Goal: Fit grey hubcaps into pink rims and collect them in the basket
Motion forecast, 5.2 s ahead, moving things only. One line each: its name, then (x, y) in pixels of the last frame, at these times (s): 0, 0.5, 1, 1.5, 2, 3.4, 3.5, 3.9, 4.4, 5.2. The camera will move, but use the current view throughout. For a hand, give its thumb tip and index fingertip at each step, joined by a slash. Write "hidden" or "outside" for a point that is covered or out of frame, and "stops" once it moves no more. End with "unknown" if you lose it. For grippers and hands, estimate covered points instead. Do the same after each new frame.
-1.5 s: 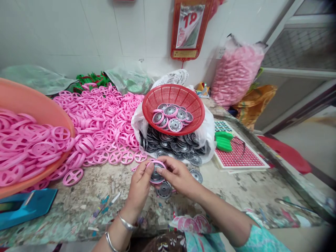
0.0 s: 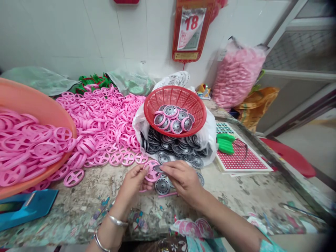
pink wheel rim: (152, 171) (159, 165) (160, 170) (170, 111) (170, 111) (170, 111) (170, 111) hidden hidden hidden
grey hubcap: (159, 169) (159, 165) (160, 170) (170, 111) (170, 111) (170, 111) (170, 111) hidden hidden hidden
pink wheel rim: (144, 183) (144, 183) (144, 183) (144, 183) (145, 186) (159, 179) (159, 177) (170, 111) stops
grey hubcap: (162, 186) (162, 186) (162, 186) (162, 186) (159, 183) (158, 179) (159, 177) (170, 110) stops
pink wheel rim: hidden hidden hidden (141, 158) (141, 158) (141, 158) (141, 158) (142, 159) (142, 163) (147, 162)
left hand: (152, 167)/(150, 170) (155, 164)/(156, 163) (167, 174)/(162, 164) (147, 172)/(146, 162) (145, 182)/(144, 175) (164, 179)/(161, 171) (163, 177)/(160, 167) (139, 166)/(143, 162) (144, 168)/(143, 169) (142, 163)/(139, 162)
right hand: (168, 174)/(158, 169) (168, 171)/(161, 156) (165, 168)/(161, 161) (174, 150)/(169, 146) (168, 185)/(165, 182) (160, 176)/(161, 173) (160, 173)/(161, 169) (169, 143)/(167, 135) (164, 165)/(161, 159) (164, 158)/(169, 158)

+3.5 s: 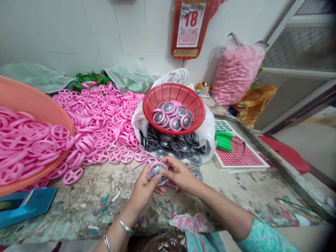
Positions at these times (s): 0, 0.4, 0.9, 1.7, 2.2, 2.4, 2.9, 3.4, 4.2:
pink wheel rim: (159, 174) (169, 108) (169, 108) (169, 108) (169, 108) (169, 108) hidden hidden hidden
grey hubcap: (158, 174) (169, 108) (169, 108) (169, 108) (169, 108) (169, 108) hidden hidden hidden
pink wheel rim: (141, 155) (141, 157) (141, 160) (146, 159) (156, 161) (156, 164) (170, 108) stops
grey hubcap: hidden hidden (163, 157) (163, 157) (156, 161) (156, 165) (170, 108) stops
pink wheel rim: (152, 162) (152, 162) (152, 162) (152, 162) (152, 166) (153, 167) (153, 169) (153, 164) (158, 172)
grey hubcap: hidden hidden hidden hidden hidden hidden hidden (153, 164) (158, 172)
left hand: (163, 174)/(159, 164) (138, 164)/(142, 159) (143, 165)/(142, 166) (141, 161)/(139, 160) (152, 161)/(149, 157) (156, 161)/(152, 159) (154, 177)/(155, 167) (148, 162)/(151, 159) (155, 167)/(158, 167)
right hand: (159, 170)/(160, 166) (169, 141)/(166, 132) (163, 163)/(160, 157) (163, 156)/(168, 155) (157, 162)/(158, 154) (156, 166)/(156, 159) (172, 137)/(174, 122) (157, 164)/(155, 154) (156, 165)/(156, 166)

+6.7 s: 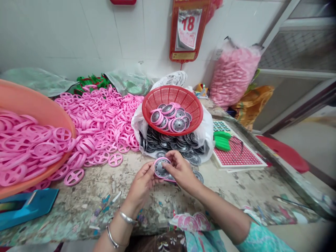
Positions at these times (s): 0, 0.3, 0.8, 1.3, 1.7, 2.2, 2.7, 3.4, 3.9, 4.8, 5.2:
pink wheel rim: (162, 168) (161, 171) (169, 112) (169, 112) (169, 112) (169, 112) (169, 112) (169, 112) hidden hidden hidden
grey hubcap: (162, 168) (161, 171) (169, 112) (169, 112) (169, 112) (169, 112) (169, 112) (169, 112) hidden hidden hidden
pink wheel rim: (116, 160) (116, 160) (116, 160) (121, 161) (126, 164) (149, 165) (158, 167) (167, 133) (167, 125) stops
grey hubcap: (162, 170) (162, 170) (162, 170) (162, 170) (162, 169) (160, 158) (158, 167) (167, 133) (167, 125) stops
left hand: (155, 165)/(159, 162) (162, 170)/(161, 165) (147, 163)/(143, 154) (125, 164)/(126, 161) (130, 165)/(127, 159) (144, 163)/(145, 163) (153, 164)/(155, 164) (162, 175)/(156, 162) (154, 177)/(159, 173) (120, 149)/(121, 147) (90, 151)/(81, 146)
right hand: (164, 163)/(165, 158) (162, 168)/(161, 165) (179, 126)/(181, 115) (170, 177)/(167, 170) (163, 177)/(161, 166) (166, 160)/(161, 156) (163, 165)/(159, 158) (172, 137)/(171, 131) (171, 180)/(169, 171) (168, 176)/(167, 170) (140, 165)/(140, 157)

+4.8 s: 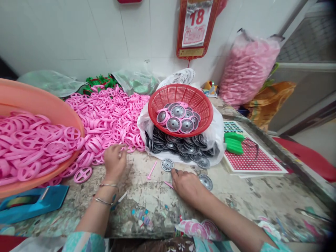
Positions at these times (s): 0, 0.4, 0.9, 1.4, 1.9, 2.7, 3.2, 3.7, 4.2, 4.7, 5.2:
red plastic basket: (180, 110) (180, 110) (180, 110) (180, 110) (180, 110) (180, 110) (180, 110) (180, 110) (180, 110) (180, 112) (174, 100)
bunch of pink rims: hidden (110, 142) (113, 141) (116, 150) (126, 164) (149, 176) (151, 176) (157, 181) stops
bunch of grey hubcaps: hidden hidden hidden hidden hidden (176, 146) (176, 146) (176, 146) (183, 147) (186, 147) (183, 142)
left hand: (126, 149)/(127, 147) (97, 150)/(89, 145) (105, 137)/(98, 134) (114, 141)/(114, 141) (124, 155)/(126, 153) (143, 169)/(143, 162) (146, 172)/(142, 160) (139, 168)/(141, 165) (143, 159)/(141, 154) (167, 125)/(166, 125) (159, 115)/(161, 112)
right hand: (174, 179)/(173, 172) (145, 167)/(145, 158) (119, 125)/(128, 120) (115, 138)/(121, 129) (125, 159)/(128, 148) (183, 144)/(189, 134) (184, 153)/(187, 140) (183, 146)/(189, 139) (185, 153)/(189, 141) (184, 152)/(188, 142) (183, 127)/(181, 127)

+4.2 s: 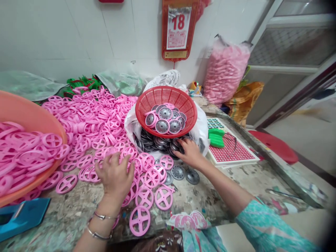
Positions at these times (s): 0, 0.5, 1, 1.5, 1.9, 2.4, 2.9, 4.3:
red plastic basket: (166, 112) (166, 112) (159, 101) (151, 100) (158, 107) (158, 111) (159, 111) (159, 119)
bunch of grey hubcaps: (171, 146) (173, 145) (170, 141) (168, 142) (175, 163) (177, 167) (175, 170) (171, 172)
left hand: (132, 161)/(130, 155) (154, 125)/(153, 126) (146, 116)/(147, 112) (143, 113)/(145, 110) (149, 120)/(149, 116) (146, 127)/(146, 121) (147, 123)/(145, 120) (142, 131)/(142, 131)
right hand: (173, 151)/(177, 139) (172, 150)/(176, 140) (169, 126)/(169, 126) (157, 129)/(163, 127) (157, 147)/(165, 142) (167, 147)/(166, 143) (158, 153)/(157, 141) (176, 141)/(173, 156)

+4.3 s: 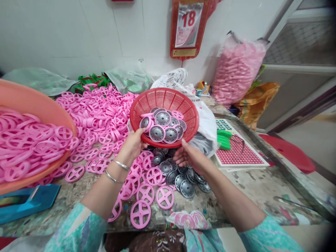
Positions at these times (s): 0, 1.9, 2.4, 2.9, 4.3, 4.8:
red plastic basket: (164, 118) outside outside outside outside outside
right hand: (181, 140)/(176, 154) outside outside outside outside unknown

